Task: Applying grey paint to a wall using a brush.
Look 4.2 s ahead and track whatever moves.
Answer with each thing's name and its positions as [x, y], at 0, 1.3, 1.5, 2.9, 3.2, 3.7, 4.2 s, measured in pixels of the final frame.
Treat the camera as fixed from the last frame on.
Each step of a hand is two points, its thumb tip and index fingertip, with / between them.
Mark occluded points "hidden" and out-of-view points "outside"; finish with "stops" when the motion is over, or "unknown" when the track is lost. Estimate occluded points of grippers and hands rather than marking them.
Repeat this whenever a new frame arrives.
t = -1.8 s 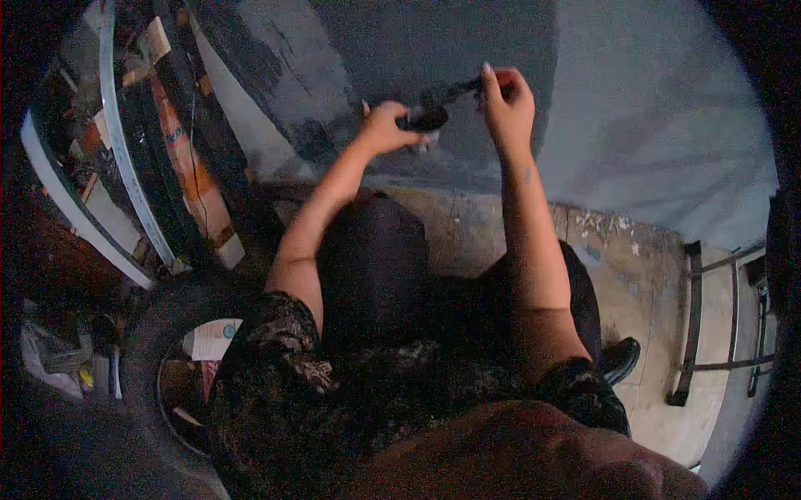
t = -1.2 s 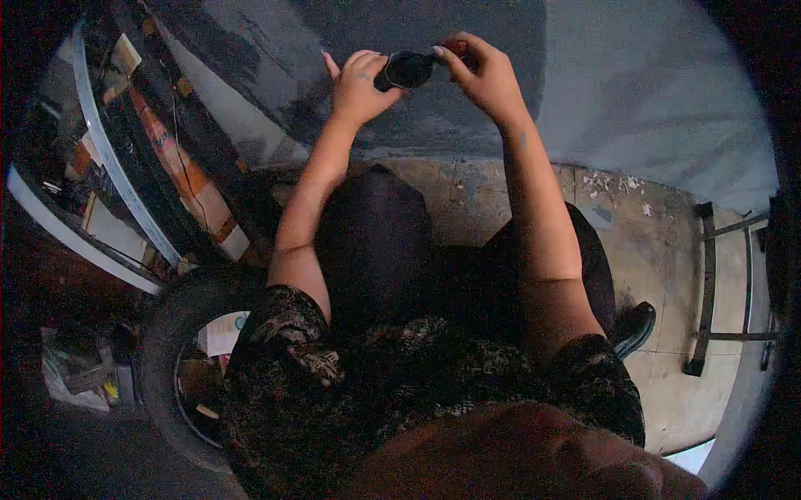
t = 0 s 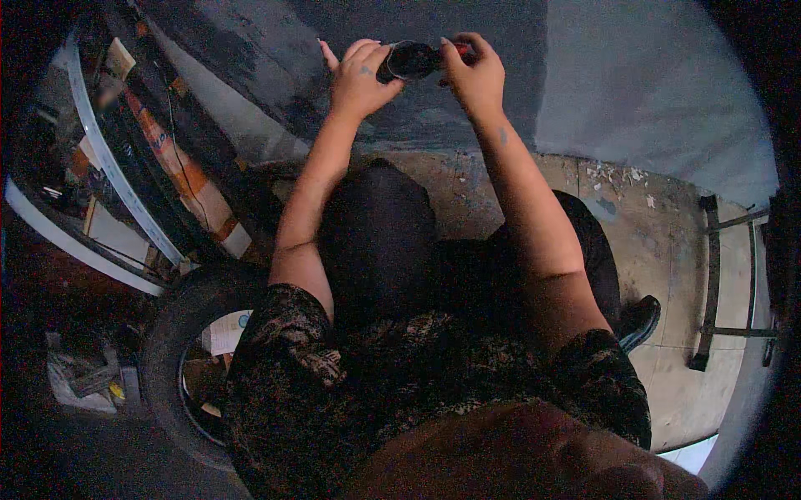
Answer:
paintbrush: [438, 55] [432, 46] [433, 45] [425, 40] [424, 44] [436, 30] [424, 41]
left hand: [400, 77]/[390, 48] [404, 75]/[378, 50] [405, 77]/[379, 53] [404, 74]/[376, 54] stops
right hand: [445, 41]/[455, 44] [452, 40]/[453, 36] [454, 40]/[451, 35] [447, 42]/[448, 31] [442, 46]/[443, 36] [460, 29]/[462, 25] [444, 41]/[449, 32]

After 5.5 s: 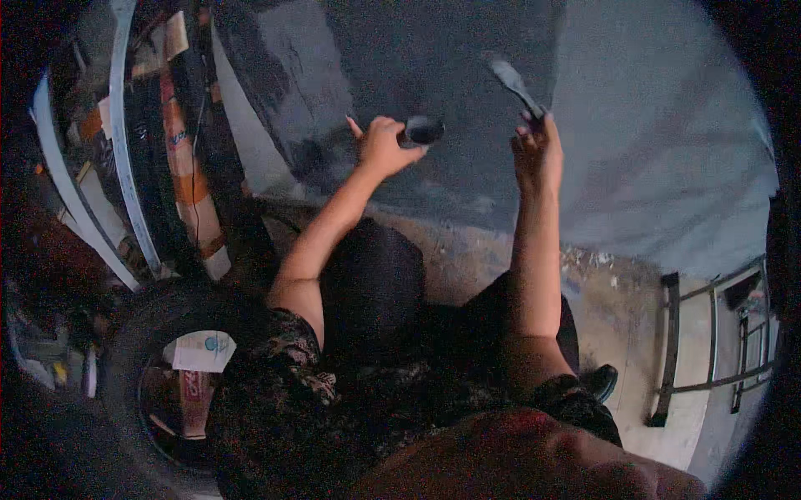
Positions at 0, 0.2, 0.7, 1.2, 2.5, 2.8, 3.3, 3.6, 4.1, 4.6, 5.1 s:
small plastic paint cup: [421, 131] [431, 131] [427, 131] [422, 141] [435, 137] [439, 141] [440, 141] [436, 143] [443, 143] [436, 144] [440, 151]
paintbrush: [517, 86] [535, 90] [520, 95] [547, 86] outside outside outside outside outside outside outside
left hand: [423, 151]/[404, 133] [434, 151]/[415, 128] [429, 152]/[411, 126] [424, 161]/[408, 136] [431, 159]/[418, 135] [437, 164]/[422, 135] [434, 163]/[424, 142] [430, 161]/[421, 137] [437, 165]/[427, 139] [432, 164]/[419, 136] [432, 171]/[422, 146]
right hand: [549, 116]/[534, 110] [573, 120]/[559, 113] [558, 120]/[546, 116] [589, 119]/[577, 113] outside outside outside outside outside outside outside

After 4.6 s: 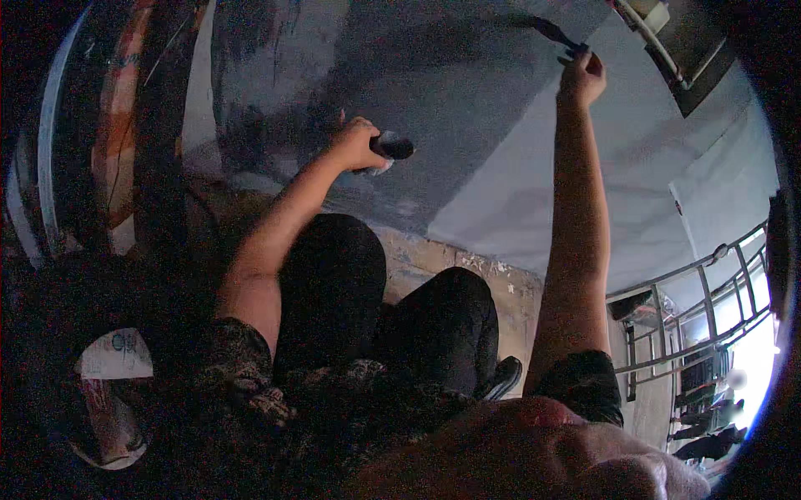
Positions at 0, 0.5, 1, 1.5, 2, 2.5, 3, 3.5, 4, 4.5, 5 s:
small plastic paint cup: [392, 149] [390, 155] [393, 158] [392, 154] [385, 152] [390, 160] [383, 156] [387, 161] [391, 163] [393, 170] [396, 178]
paintbrush: [558, 35] [524, 19] outside [532, 7] [564, 24] [574, 37] [570, 24] [568, 29] [551, 38] [576, 51] [577, 70]
left hand: [384, 166]/[375, 137] [380, 173]/[373, 147] [385, 179]/[375, 153] [385, 170]/[374, 146] [379, 168]/[369, 148] [385, 176]/[376, 151] [377, 169]/[370, 141] [381, 173]/[372, 149] [385, 178]/[379, 152] [384, 183]/[381, 156] [389, 191]/[383, 168]
right hand: [583, 47]/[579, 46] [541, 10]/[532, 8] outside outside [590, 38]/[587, 39] [604, 51]/[597, 49] [595, 32]/[590, 34] [576, 46]/[574, 34] [565, 62]/[564, 49] [589, 64]/[588, 54] [603, 89]/[602, 85]

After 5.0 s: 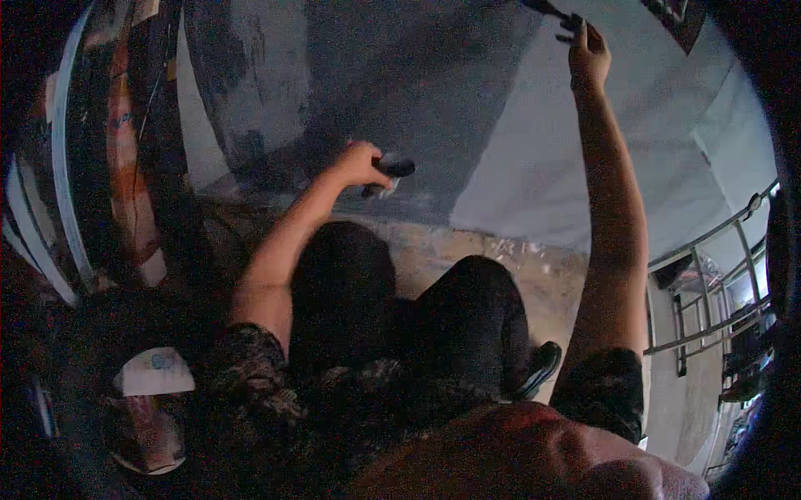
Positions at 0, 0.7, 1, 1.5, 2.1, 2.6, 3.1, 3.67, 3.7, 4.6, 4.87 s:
small plastic paint cup: [392, 170] [380, 160] [386, 163] [385, 178] [405, 171] [407, 175] [385, 172] [418, 177] [417, 178] [394, 144] [375, 124]
paintbrush: [549, 10] [527, 25] [542, 39] [508, 73] [472, 104] [462, 109] [455, 110] [472, 101] [472, 101] [449, 112] [450, 58]
left hand: [387, 185]/[377, 163] [375, 171]/[364, 148] [380, 180]/[371, 152] [383, 197]/[372, 171] [403, 184]/[391, 162] [407, 189]/[393, 170] [386, 191]/[373, 167] [413, 194]/[405, 173] [412, 197]/[406, 172] [391, 161]/[375, 136] [374, 140]/[356, 120]
right hand: [583, 24]/[582, 20] [561, 32]/[555, 29] [566, 48]/[565, 46] [533, 99]/[528, 94] [496, 128]/[484, 121] [489, 133]/[477, 126] [479, 133]/[468, 128] [488, 133]/[481, 130] [487, 132]/[480, 129] [458, 141]/[459, 140] [464, 84]/[466, 81]

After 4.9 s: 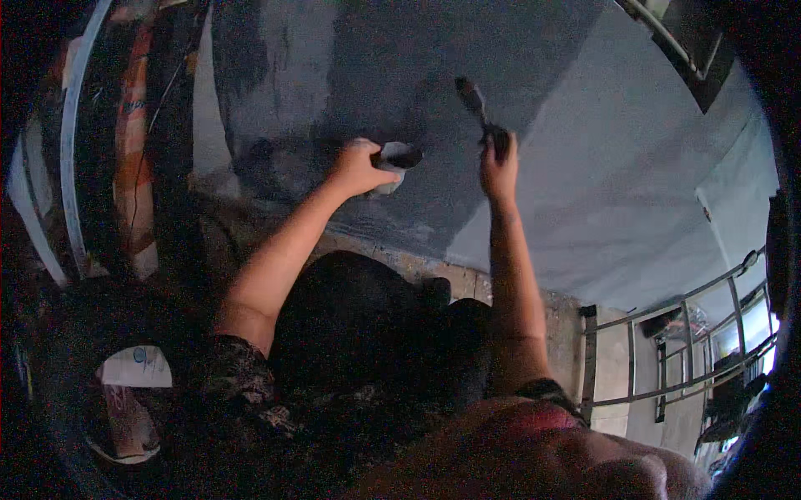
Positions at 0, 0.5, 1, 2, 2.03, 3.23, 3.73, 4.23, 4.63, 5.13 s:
small plastic paint cup: [396, 161] [394, 144] [369, 154] [373, 160] [375, 160] [372, 162] [383, 161] [402, 155] [375, 164] [412, 151]
paintbrush: [478, 107] outside outside outside outside [572, 1] outside outside outside outside
left hand: [392, 177]/[377, 154] [398, 159]/[382, 146] [376, 169]/[362, 158] [376, 175]/[360, 162] [377, 175]/[362, 162] [373, 179]/[356, 163] [384, 177]/[368, 161] [402, 173]/[385, 152] [373, 181]/[358, 164] [410, 170]/[393, 147]
right hand: [487, 135]/[489, 133] outside outside [551, 5]/outside [550, 5]/outside [592, 18]/[601, 15] outside outside outside outside

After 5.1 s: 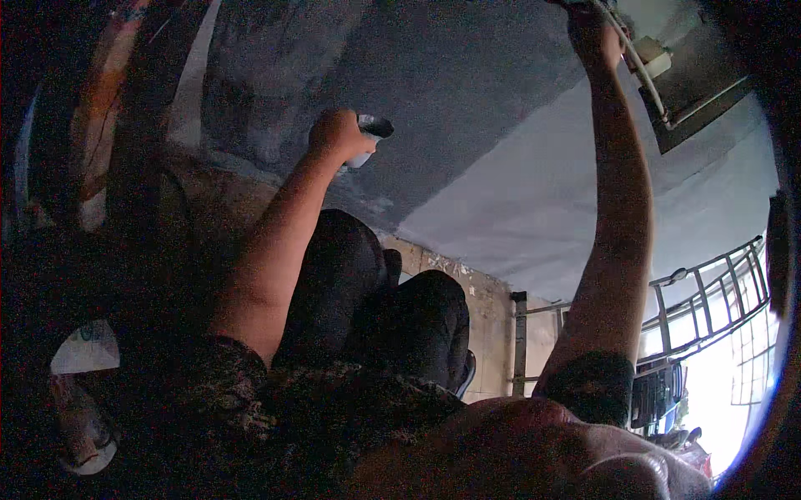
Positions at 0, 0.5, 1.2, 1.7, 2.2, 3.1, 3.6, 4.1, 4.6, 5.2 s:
small plastic paint cup: [372, 132] [314, 146] [334, 143] [324, 147] [332, 145] [323, 150] [326, 152] [320, 152] stops
paintbrush: [562, 4] [525, 38] [515, 2] outside outside [477, 29] [501, 57] [512, 74] [482, 60] [407, 91]
left hand: [369, 150]/[352, 127] [313, 161]/[296, 145] [332, 160]/[314, 138] [323, 164]/[305, 143] [328, 161]/[311, 138] [323, 164]/[307, 142] [326, 165]/[309, 144] [321, 166]/[302, 142] stops
right hand: [580, 22]/[590, 14] [539, 48]/[552, 44] [536, 14]/[544, 11] outside [499, 1]/outside [494, 44]/[496, 35] [520, 75]/[523, 69] [524, 88]/[527, 87] [500, 75]/[501, 72] [435, 104]/[435, 97]

